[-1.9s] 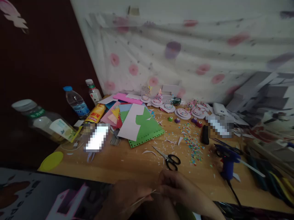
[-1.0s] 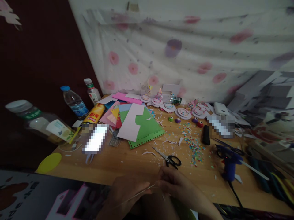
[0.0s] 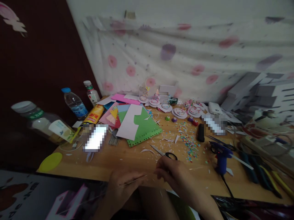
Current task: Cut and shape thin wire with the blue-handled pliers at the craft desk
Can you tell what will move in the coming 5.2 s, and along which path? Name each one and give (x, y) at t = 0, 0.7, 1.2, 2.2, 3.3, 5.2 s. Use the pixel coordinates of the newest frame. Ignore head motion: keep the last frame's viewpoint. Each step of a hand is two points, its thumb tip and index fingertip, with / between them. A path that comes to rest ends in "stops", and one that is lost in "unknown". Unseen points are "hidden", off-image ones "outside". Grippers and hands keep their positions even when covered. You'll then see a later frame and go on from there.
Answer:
thin wire: (149, 175) (151, 178) (151, 185) (148, 175) (148, 184) (150, 206)
left hand: (146, 176)/(149, 176) (146, 173)/(139, 192) (145, 187)/(149, 187) (139, 171)/(126, 178) (137, 186)/(141, 187) unknown
right hand: (157, 169)/(157, 174) (167, 181)/(158, 180) (152, 179)/(157, 180) (152, 170)/(157, 176) (150, 182)/(159, 182) (156, 205)/(166, 208)

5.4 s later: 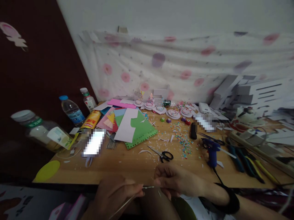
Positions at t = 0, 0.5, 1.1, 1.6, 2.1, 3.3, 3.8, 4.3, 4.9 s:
thin wire: (148, 187) (150, 183) (147, 193) (148, 196) (147, 178) (147, 202) (151, 209) (146, 188) (149, 172)
left hand: (139, 197)/(143, 191) (144, 173)/(141, 189) (136, 195)/(139, 188) (140, 201)/(141, 203) (137, 177)/(134, 188) (137, 207)/(140, 200) (137, 199)/(125, 217) (132, 179)/(125, 215) (130, 165)/(140, 162)
right hand: (151, 182)/(160, 188) (168, 186)/(161, 188) (159, 195)/(162, 200) (160, 197)/(156, 201) (165, 176)/(157, 175) (162, 204)/(161, 207) (159, 211)/(163, 207) (158, 182)/(158, 189) (159, 177)/(162, 183)

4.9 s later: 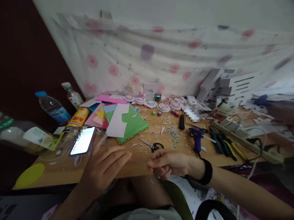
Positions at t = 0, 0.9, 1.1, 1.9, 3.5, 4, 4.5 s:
thin wire: (140, 163) (155, 181) (158, 181) (152, 183) (152, 183) (149, 176) (149, 181)
left hand: (120, 158)/(131, 154) (132, 188)/(150, 176) (130, 182)/(149, 177) (141, 183)/(145, 177) (143, 185)/(147, 179) (135, 179)/(144, 179) (135, 181)/(142, 183)
right hand: (149, 166)/(152, 171) (164, 187)/(165, 193) (166, 188)/(165, 194) (159, 189)/(160, 186) (153, 190)/(158, 189) (156, 176)/(156, 182) (150, 182)/(155, 188)

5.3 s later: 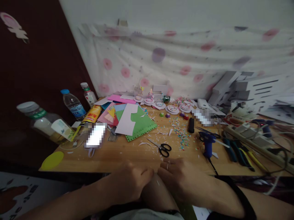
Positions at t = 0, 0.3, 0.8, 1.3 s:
thin wire: (156, 172) (153, 173) (150, 162) (145, 167)
left hand: (143, 178)/(147, 181) (149, 175)/(144, 186) (139, 163)/(140, 165) (134, 164)/(138, 163)
right hand: (163, 174)/(161, 183) (156, 182)/(157, 185) (162, 163)/(162, 170) (154, 169)/(155, 172)

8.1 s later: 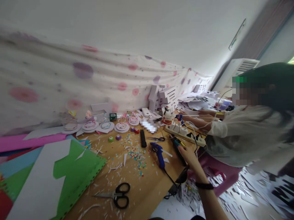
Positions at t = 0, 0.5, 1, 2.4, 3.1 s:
blue-handled pliers: (177, 143) (175, 150) (172, 162) outside outside

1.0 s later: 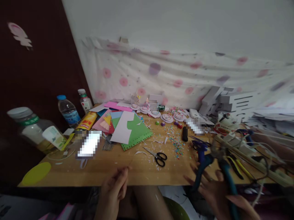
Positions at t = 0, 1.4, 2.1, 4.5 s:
thin wire: (130, 164) (138, 155) (136, 152) (139, 151)
blue-handled pliers: (217, 159) (152, 167) (154, 165) hidden
left hand: (128, 170)/(131, 172) (132, 162)/(136, 159) (130, 157)/(134, 155) (124, 156)/(130, 157)
right hand: (220, 190)/(216, 173) (168, 202)/(154, 180) (171, 199)/(154, 174) unknown

